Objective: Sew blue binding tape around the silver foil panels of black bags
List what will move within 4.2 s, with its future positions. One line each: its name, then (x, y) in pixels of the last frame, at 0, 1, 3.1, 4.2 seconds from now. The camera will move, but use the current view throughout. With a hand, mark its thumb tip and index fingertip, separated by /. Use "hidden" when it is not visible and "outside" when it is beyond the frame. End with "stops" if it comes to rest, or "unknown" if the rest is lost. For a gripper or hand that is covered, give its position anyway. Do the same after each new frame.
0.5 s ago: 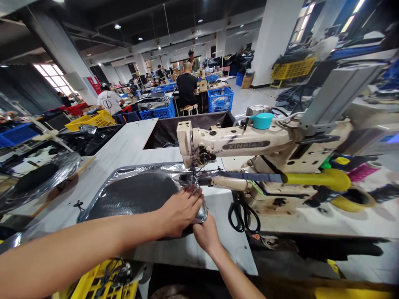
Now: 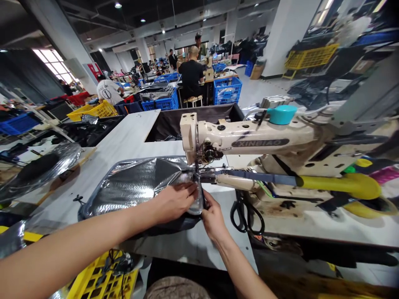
black bag with silver foil panel: (142, 191) (152, 186) (156, 236) (156, 218)
left hand: (189, 202)/(199, 193) (186, 194)/(195, 192) (195, 194)/(194, 198) (146, 179)/(140, 170)
right hand: (195, 208)/(196, 187) (193, 199)/(198, 188) (198, 187)/(199, 191) (192, 185)/(196, 195)

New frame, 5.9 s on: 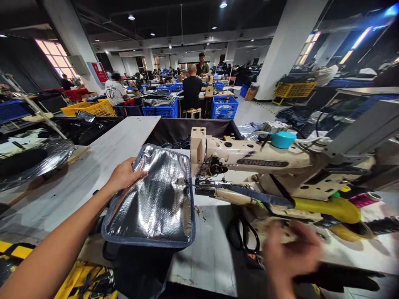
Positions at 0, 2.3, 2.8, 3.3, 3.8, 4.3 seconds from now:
black bag with silver foil panel: (156, 198) (160, 206) (161, 204) (166, 201) stops
left hand: (145, 171)/(141, 160) (151, 173)/(147, 162) (150, 171)/(145, 161) (201, 195)/(200, 198) (203, 194)/(204, 196) (200, 195)/(199, 197)

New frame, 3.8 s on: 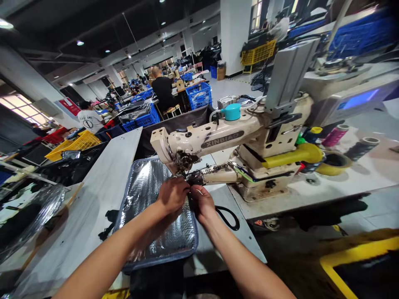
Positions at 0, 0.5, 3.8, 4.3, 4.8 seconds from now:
black bag with silver foil panel: (156, 212) (157, 210) hidden hidden (119, 207)
black scissors: (224, 216) (224, 216) (215, 225) (162, 224) (215, 211)
right hand: (192, 188)/(194, 187) (193, 190)/(191, 193) (227, 238)/(221, 217) (154, 229)/(158, 216) (221, 218)/(219, 205)

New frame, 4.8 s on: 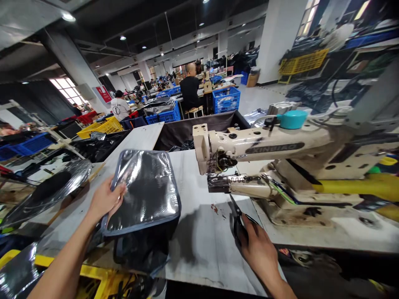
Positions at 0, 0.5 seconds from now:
black bag with silver foil panel: (143, 193) (186, 117)
left hand: (129, 184)/(124, 180) (173, 175)/(171, 170)

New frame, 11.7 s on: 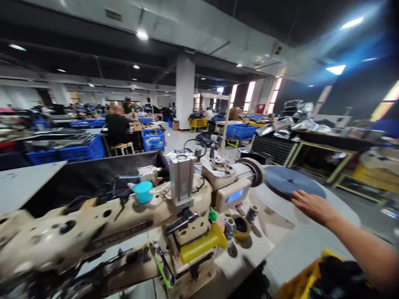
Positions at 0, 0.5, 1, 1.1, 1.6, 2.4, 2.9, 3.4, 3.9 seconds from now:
roll of blue binding tape: (292, 182) (296, 186) (300, 190) stops
strip of blue binding tape: hidden hidden (253, 238) (331, 289) outside outside outside outside outside

